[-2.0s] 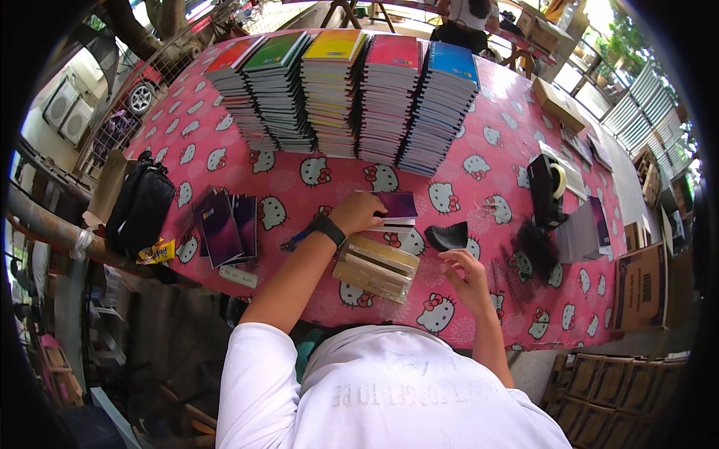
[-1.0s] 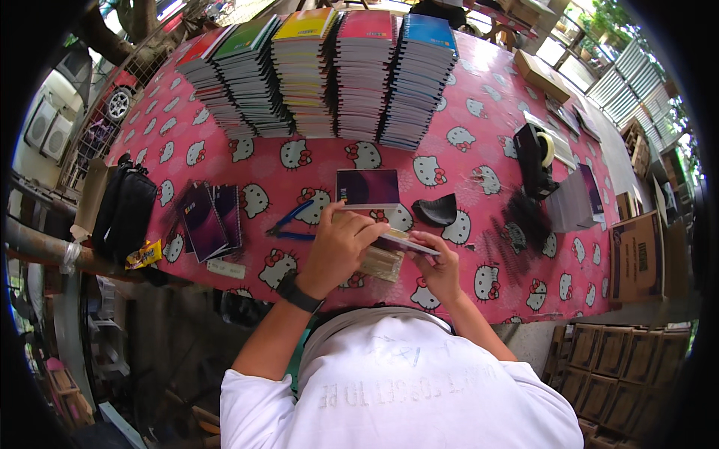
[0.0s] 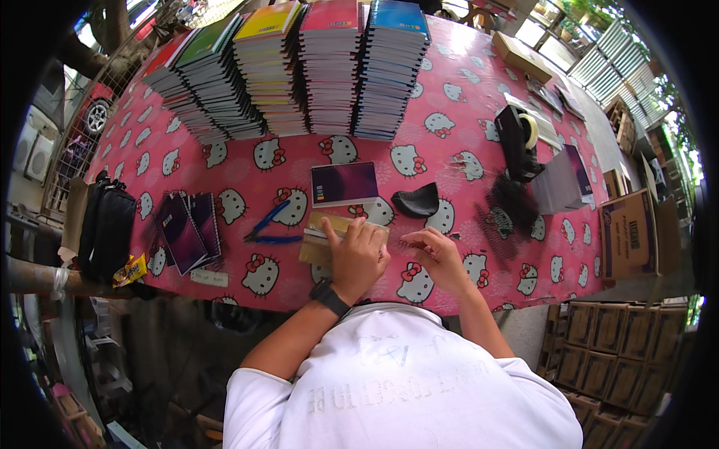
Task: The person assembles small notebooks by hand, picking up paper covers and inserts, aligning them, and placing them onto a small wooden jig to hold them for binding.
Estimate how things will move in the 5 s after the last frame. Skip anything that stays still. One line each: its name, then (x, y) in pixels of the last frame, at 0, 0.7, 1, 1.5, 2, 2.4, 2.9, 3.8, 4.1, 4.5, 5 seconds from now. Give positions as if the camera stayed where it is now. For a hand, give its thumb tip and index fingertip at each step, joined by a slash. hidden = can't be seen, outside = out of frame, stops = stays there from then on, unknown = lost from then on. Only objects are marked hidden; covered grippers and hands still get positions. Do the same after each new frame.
small purple notebook: (335, 238) (329, 234) (328, 235) (329, 237) (326, 236) (337, 239) (340, 240) (336, 229) (348, 241) stops
slotted wooden jig: (339, 242) (339, 242) (339, 242) (339, 242) (339, 242) (338, 251) (329, 255) (327, 258) (335, 256) stops
curved black rubber piece: (417, 201) (417, 201) (417, 201) (417, 201) (410, 202) (409, 218) (387, 248) (358, 248) (367, 220) (345, 232) (340, 234)
black spiral binding coil: (413, 244) (409, 240) (403, 243) (401, 254) (403, 252) (403, 253) (371, 263) (343, 234) (353, 242) (356, 252) (360, 252)
left hand: (387, 248)/(381, 230) (374, 250)/(379, 232) (370, 250)/(374, 244) (383, 260)/(383, 245) (381, 257)/(379, 241) (376, 253)/(377, 243) (337, 246)/(309, 210) (342, 248)/(318, 211) (341, 246)/(318, 210) (343, 247)/(322, 212) (328, 233)/(322, 208)
right hand: (414, 250)/(406, 236) (399, 249)/(393, 236) (399, 251)/(392, 239) (400, 236)/(405, 207) (396, 220)/(419, 192) (419, 230)/(404, 213) (396, 265)/(386, 248) (376, 247)/(374, 224) (368, 237)/(369, 214) (355, 239)/(358, 215) (353, 246)/(354, 218)

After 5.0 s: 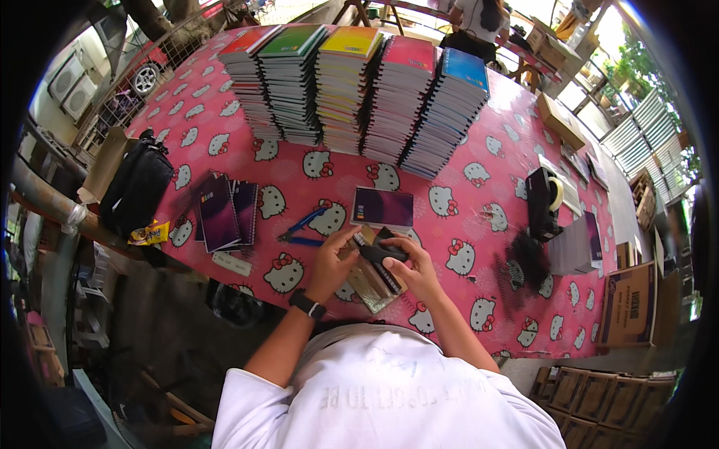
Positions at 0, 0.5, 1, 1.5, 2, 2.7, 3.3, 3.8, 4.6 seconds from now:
small purple notebook: (377, 265) (363, 238) (379, 268) (381, 266) (387, 270) (389, 253) (390, 259) (394, 263) (220, 199)
slotted wooden jig: (373, 274) (354, 268) (372, 276) (374, 274) (379, 279) stops
curved black rubber piece: (383, 251) (364, 271) (384, 245) (390, 244) (445, 239) (445, 239) (445, 239) (445, 239) (424, 251)
black spiral binding coil: (386, 275) (386, 273) (385, 271) (383, 265) (394, 270) (394, 238) (393, 245) (393, 245) (239, 198)
left hand: (361, 251)/(361, 227) (356, 237)/(360, 234) (358, 244)/(362, 233) (359, 245)/(362, 231) (381, 249)/(385, 238) (388, 240)/(390, 232) (390, 247)/(389, 239) (393, 251)/(391, 239) (224, 209)/(211, 204)
right hand: (383, 267)/(389, 243) (368, 296)/(364, 261) (385, 273)/(390, 240) (388, 257)/(390, 241) (411, 261)/(421, 238) (395, 248)/(401, 230) (390, 252)/(401, 240) (394, 253)/(404, 243) (425, 240)/(427, 224)

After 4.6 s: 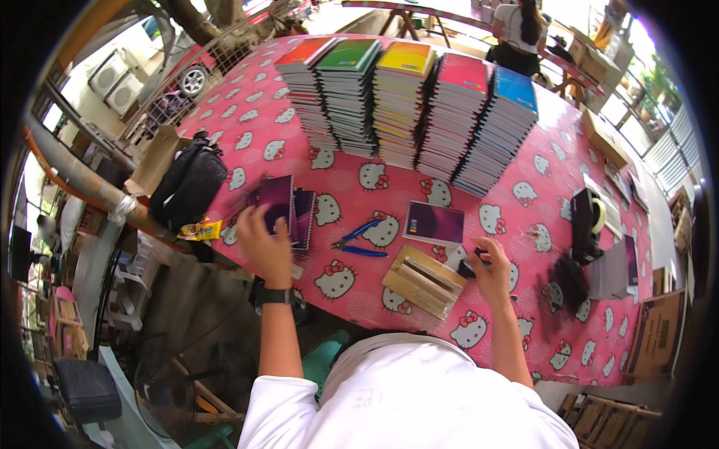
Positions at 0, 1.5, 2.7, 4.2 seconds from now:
small purple notebook: (435, 222) (437, 215) (454, 280) (432, 272)
left hand: (277, 215)/(265, 208) (434, 236)/(435, 225) (415, 270)/(426, 251) (460, 301)/(466, 283)
right hand: (471, 256)/(474, 240) (470, 257)/(479, 235) (461, 300)/(491, 267) (539, 291)/(545, 276)

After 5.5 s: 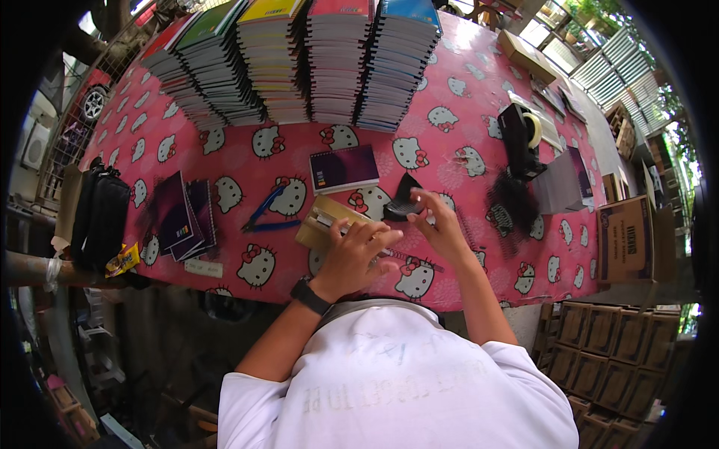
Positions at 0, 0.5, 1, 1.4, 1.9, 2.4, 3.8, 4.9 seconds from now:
small purple notebook: (346, 230) (343, 226) (352, 233) (347, 227) (344, 228) (349, 230) (364, 229) (363, 230)
slotted wooden jig: (335, 231) (335, 231) (348, 238) (346, 235) (346, 237) (345, 239) (351, 250) (351, 250)
curved black rubber piece: (403, 199) (405, 207) (400, 222) (390, 241) (372, 223) (361, 220) (418, 195) (418, 195)
black spiral binding coil: (410, 260) (392, 253) (376, 245) (369, 241) (366, 241) (366, 240) (359, 217) (364, 215)
left hand: (390, 261)/(391, 248) (390, 256)/(388, 247) (352, 241)/(326, 198) (352, 243)/(320, 204) (351, 240)/(321, 202) (333, 231)/(323, 204) (357, 223)/(356, 209) (362, 216)/(360, 208)
right hand: (408, 221)/(412, 191) (400, 226)/(406, 199) (394, 244)/(401, 215) (398, 266)/(389, 238) (377, 243)/(373, 216) (365, 231)/(362, 211) (369, 225)/(370, 198) (371, 224)/(372, 199)

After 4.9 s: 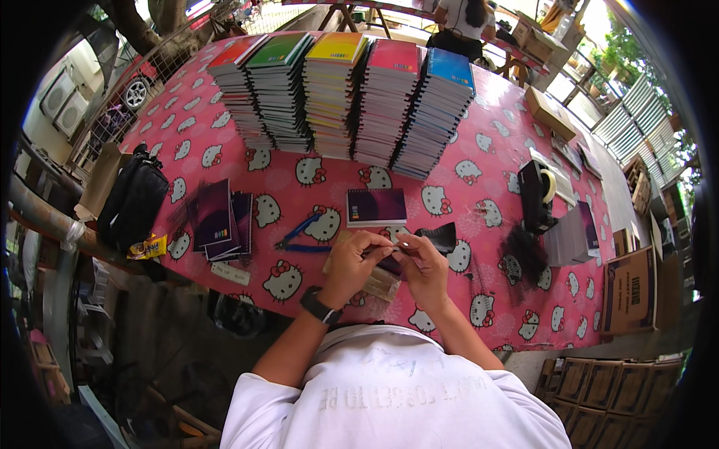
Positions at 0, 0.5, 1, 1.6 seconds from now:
small purple notebook: (388, 262) (387, 262) (386, 266) (367, 253)
black spiral binding coil: (390, 248) (387, 245) (387, 253) (370, 239)
left hand: (388, 249)/(387, 242) (384, 246)/(383, 240) (383, 252)/(383, 246) (353, 238)/(354, 235)
right hand: (395, 257)/(399, 235) (392, 253)/(401, 226) (389, 255)/(395, 246) (379, 244)/(380, 225)

